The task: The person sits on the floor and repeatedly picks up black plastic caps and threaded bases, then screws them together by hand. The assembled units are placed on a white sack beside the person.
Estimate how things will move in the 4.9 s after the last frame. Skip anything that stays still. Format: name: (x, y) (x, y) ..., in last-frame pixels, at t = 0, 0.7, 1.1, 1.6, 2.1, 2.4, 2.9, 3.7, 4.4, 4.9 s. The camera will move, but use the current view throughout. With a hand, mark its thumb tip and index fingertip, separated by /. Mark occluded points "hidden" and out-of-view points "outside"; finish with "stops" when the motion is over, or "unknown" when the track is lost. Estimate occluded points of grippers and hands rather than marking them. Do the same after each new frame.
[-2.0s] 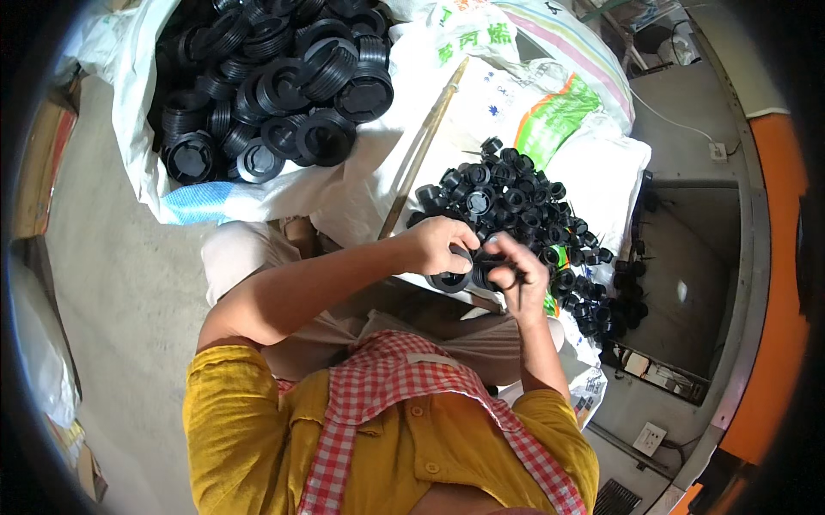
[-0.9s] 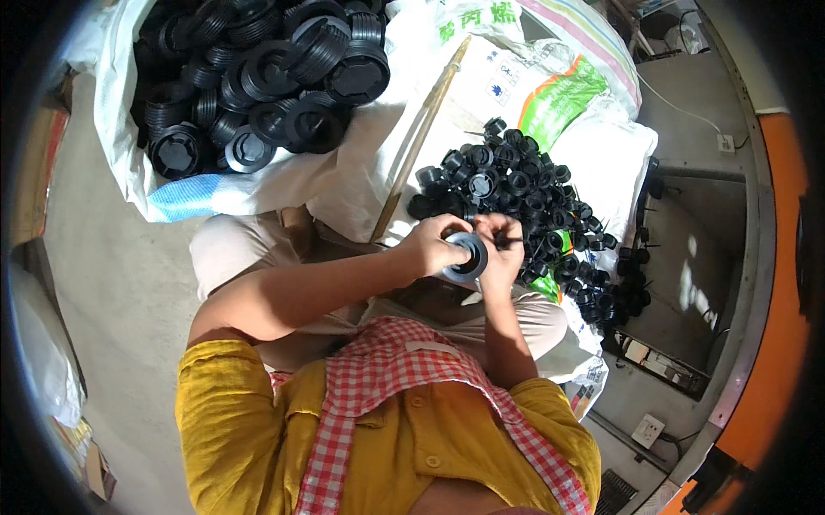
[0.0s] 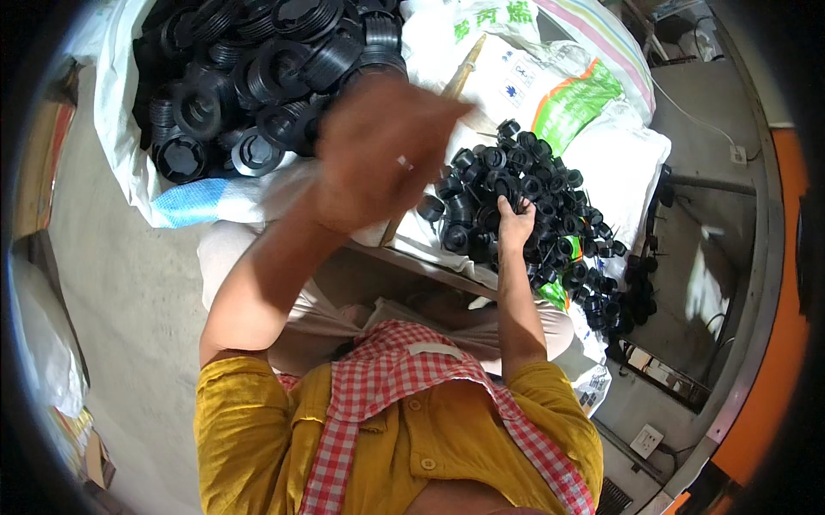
black threaded plastic cap: (507, 193) (461, 267) (460, 278) hidden hidden hidden hidden hidden hidden hidden
black threaded plastic cap: hidden hidden hidden (502, 373) (476, 273) hidden hidden hidden hidden hidden
black threaded plastic cap: hidden hidden hidden hidden hidden hidden hidden (452, 291) (489, 323) hidden
black threaded plastic cap: hidden hidden hidden hidden hidden hidden hidden hidden (500, 356) (514, 380)
bunch of thin black plastic sprues: hidden (499, 289) (505, 289) (501, 330) (519, 253) (539, 209) (526, 240) (496, 301) (510, 327) (518, 342)
left hand: (440, 135)/(458, 97) (468, 276)/(480, 243) (465, 281)/(486, 263) (474, 281)/(484, 276) (476, 275)/(492, 243) (478, 220)/(507, 182) (286, 8)/outside (461, 295)/(490, 264) (477, 321)/(491, 308) (457, 315)/(473, 301)
right hand: (501, 197)/(514, 202) (476, 287)/(486, 268) (472, 296)/(488, 284) (493, 352)/(485, 346) (496, 236)/(505, 230) (524, 202)/(525, 193) (476, 195)/(477, 199) (468, 305)/(483, 277) (498, 332)/(476, 319) (509, 370)/(503, 359)

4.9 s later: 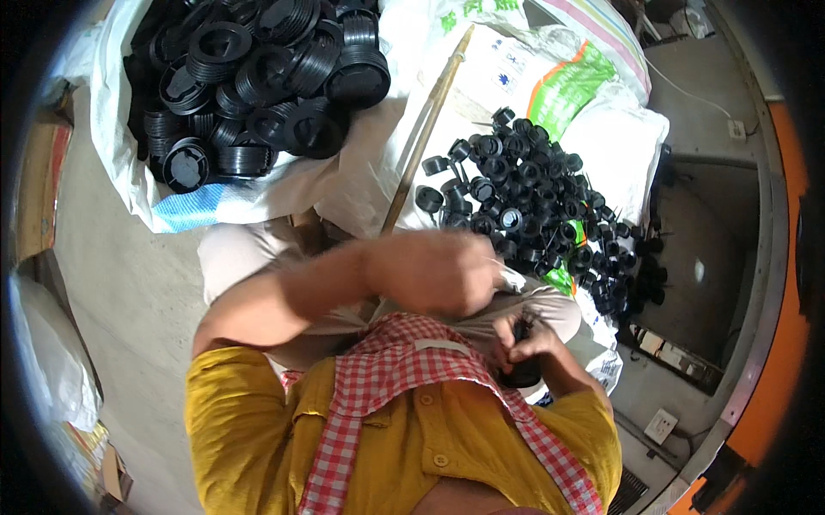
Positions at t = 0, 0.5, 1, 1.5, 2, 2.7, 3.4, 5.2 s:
black threaded plastic cap: (521, 367) (475, 260) (185, 51) hidden hidden hidden hidden hidden
black threaded plastic cap: hidden hidden hidden hidden hidden hidden (467, 252) (446, 203)
bunch of thin black plastic sprues: (522, 328) (523, 251) (487, 177) (472, 175) (458, 173) (452, 136) (515, 277) (583, 280)
left hand: (457, 304)/(471, 289) (482, 252)/(487, 229) (230, 35)/outside (438, 117)/(438, 66) (472, 225)/(470, 213) (461, 241)/(454, 234) (470, 254)/(477, 243) (437, 214)/(454, 191)
right hand: (515, 357)/(508, 347) (492, 232)/(505, 244) (477, 174)/(482, 175) (445, 181)/(455, 176) (450, 185)/(458, 183) (441, 140)/(447, 136) (489, 276)/(497, 253) (576, 277)/(583, 274)

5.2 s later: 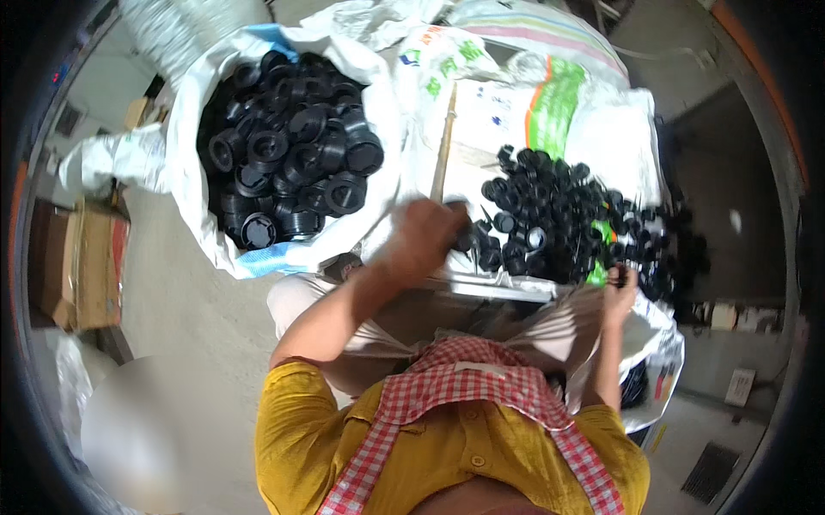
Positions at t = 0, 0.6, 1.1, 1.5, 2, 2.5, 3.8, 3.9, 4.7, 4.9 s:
large white woven sack of caps: (286, 152) (286, 152) (302, 138) (292, 134) (298, 138) (298, 190) stops
black threaded plastic cap: hidden hidden hidden hidden hidden hidden hidden hidden (502, 304) (475, 210)
black threaded plastic cap: hidden hidden hidden hidden hidden (481, 235) (501, 316) (502, 320) (524, 340) (548, 354)
bunch of thin black plastic sprues: hidden hidden hidden hidden hidden hidden (508, 293) (506, 298) (542, 310) (552, 313)
left hand: (454, 236)/(460, 214) (278, 107)/(275, 73) (338, 199)/(327, 169) (281, 210)/(288, 201) (296, 228)/(299, 217) (458, 273)/(465, 252) (482, 287)/(482, 280) (488, 283)/(484, 278) (501, 294)/(507, 288) (475, 218)/(483, 202)
right hand: (613, 274)/(618, 269) (665, 350)/(685, 346) (392, 170)/(402, 162) (382, 103)/(382, 95) (401, 103)/(395, 107) (479, 254)/(488, 221) (501, 304)/(494, 296) (496, 306)/(490, 299) (523, 312)/(523, 334) (559, 317)/(553, 338)

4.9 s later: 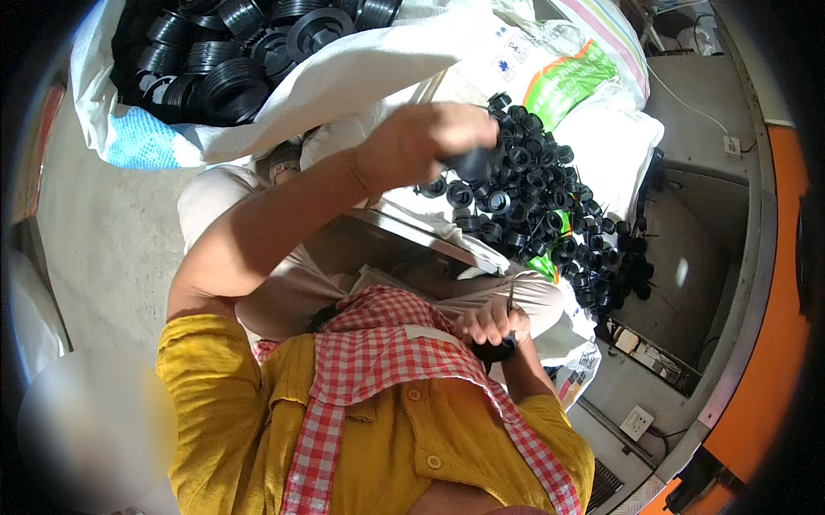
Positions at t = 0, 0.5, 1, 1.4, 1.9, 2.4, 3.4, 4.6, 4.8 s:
black threaded plastic cap: (492, 345) (472, 225) hidden hidden hidden hidden hidden hidden hidden
black threaded plastic cap: hidden hidden hidden (465, 211) (448, 229) (487, 263) hidden hidden hidden
black threaded plastic cap: hidden hidden hidden hidden hidden (484, 315) (464, 243) hidden hidden
black threaded plastic cap: hidden hidden hidden hidden hidden hidden hidden (441, 208) (438, 234)
black threaded plastic cap: hidden hidden hidden hidden hidden hidden hidden (475, 216) (479, 240)
bunch of thin black plastic sprues: (509, 303) (514, 235) (456, 181) (463, 199) (476, 238) (495, 269) (522, 239) (488, 245) (482, 246)
left hand: (468, 170)/(485, 155) (479, 226)/(490, 204) outside (463, 209)/(466, 172) (443, 222)/(451, 212) (466, 256)/(475, 247) (466, 243)/(482, 217) (460, 215)/(455, 208) (446, 244)/(452, 229)
right hand: (517, 310)/(501, 328) (504, 195)/(503, 181) (445, 183)/(447, 179) (490, 207)/(487, 201) (464, 240)/(466, 225) (490, 280)/(475, 278) (495, 209)/(498, 212) (490, 219)/(505, 196) (465, 245)/(468, 231)

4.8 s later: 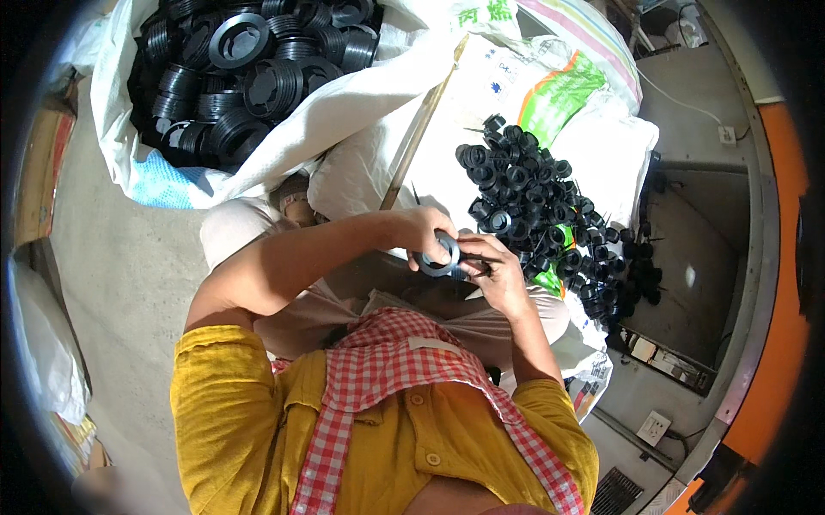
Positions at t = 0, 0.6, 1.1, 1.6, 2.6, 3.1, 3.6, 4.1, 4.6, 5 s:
black threaded plastic cap: (438, 255) (471, 288) hidden hidden hidden hidden hidden hidden hidden hidden
black threaded plastic cap: (477, 259) (488, 330) (468, 249) outside hidden hidden hidden hidden hidden hidden
black threaded plastic cap: hidden hidden hidden hidden (441, 208) (441, 242) (474, 293) (450, 210) hidden hidden
black threaded plastic cap: hidden hidden hidden hidden hidden hidden (489, 332) (527, 351) (455, 241) outside
bunch of thin black plastic sprues: (481, 264) (497, 258) (511, 254) (510, 253) (507, 253) (476, 275) (506, 294) (536, 313) (505, 224) (500, 212)
left hand: (445, 264)/(452, 250) (464, 264)/(467, 259) (475, 257)/(483, 231) (367, 40)/outside (442, 211)/(455, 204) (447, 248)/(447, 240) (469, 284)/(477, 273) (452, 236)/(469, 206) (468, 254)/(488, 233) (292, 29)/outside
right hand: (465, 265)/(466, 251) (491, 309)/(476, 310) (496, 235)/(494, 236) (470, 188)/(473, 185) (489, 237)/(497, 217) (465, 261)/(470, 254) (495, 305)/(472, 295) (523, 335)/(523, 329) (491, 209)/(498, 194) (471, 195)/(473, 184)

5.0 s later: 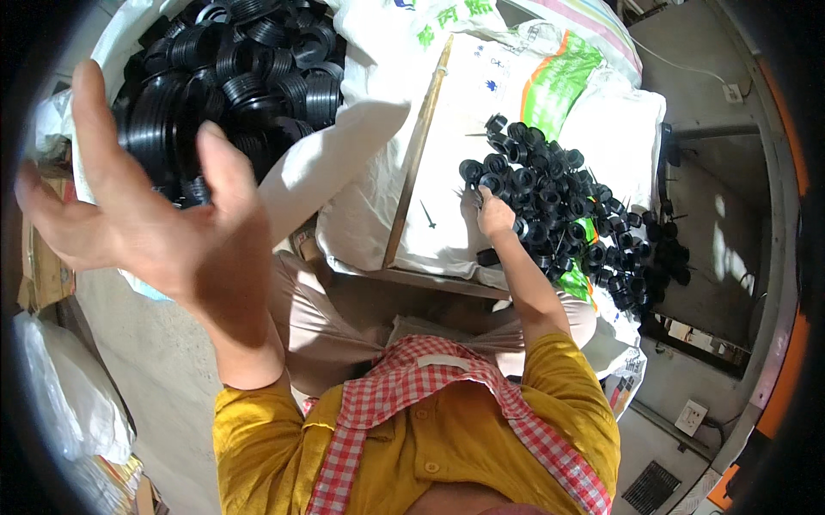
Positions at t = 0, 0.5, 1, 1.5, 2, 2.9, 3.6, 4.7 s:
black threaded plastic cap: hidden hidden (451, 229) (459, 281) (466, 256) (253, 163) hidden hidden
black threaded plastic cap: hidden hidden (472, 226) (470, 322) (517, 366) hidden hidden hidden
bunch of thin black plastic sprues: (512, 222) (506, 206) (510, 260) (495, 290) (542, 326) hidden (520, 248) (497, 294)
left hand: (218, 134)/(128, 72) (467, 244)/(461, 210) (457, 235)/(461, 220) (461, 281)/(465, 272) (470, 277)/(478, 242) (326, 182)/(235, 103) (469, 249)/(456, 208) (457, 285)/(456, 279)
right hand: (482, 204)/(483, 192) (499, 206)/(505, 199) (488, 256)/(500, 233) (474, 297)/(474, 290) (520, 343)/(506, 339) (487, 209)/(491, 191) (512, 229)/(512, 233) (470, 305)/(479, 299)

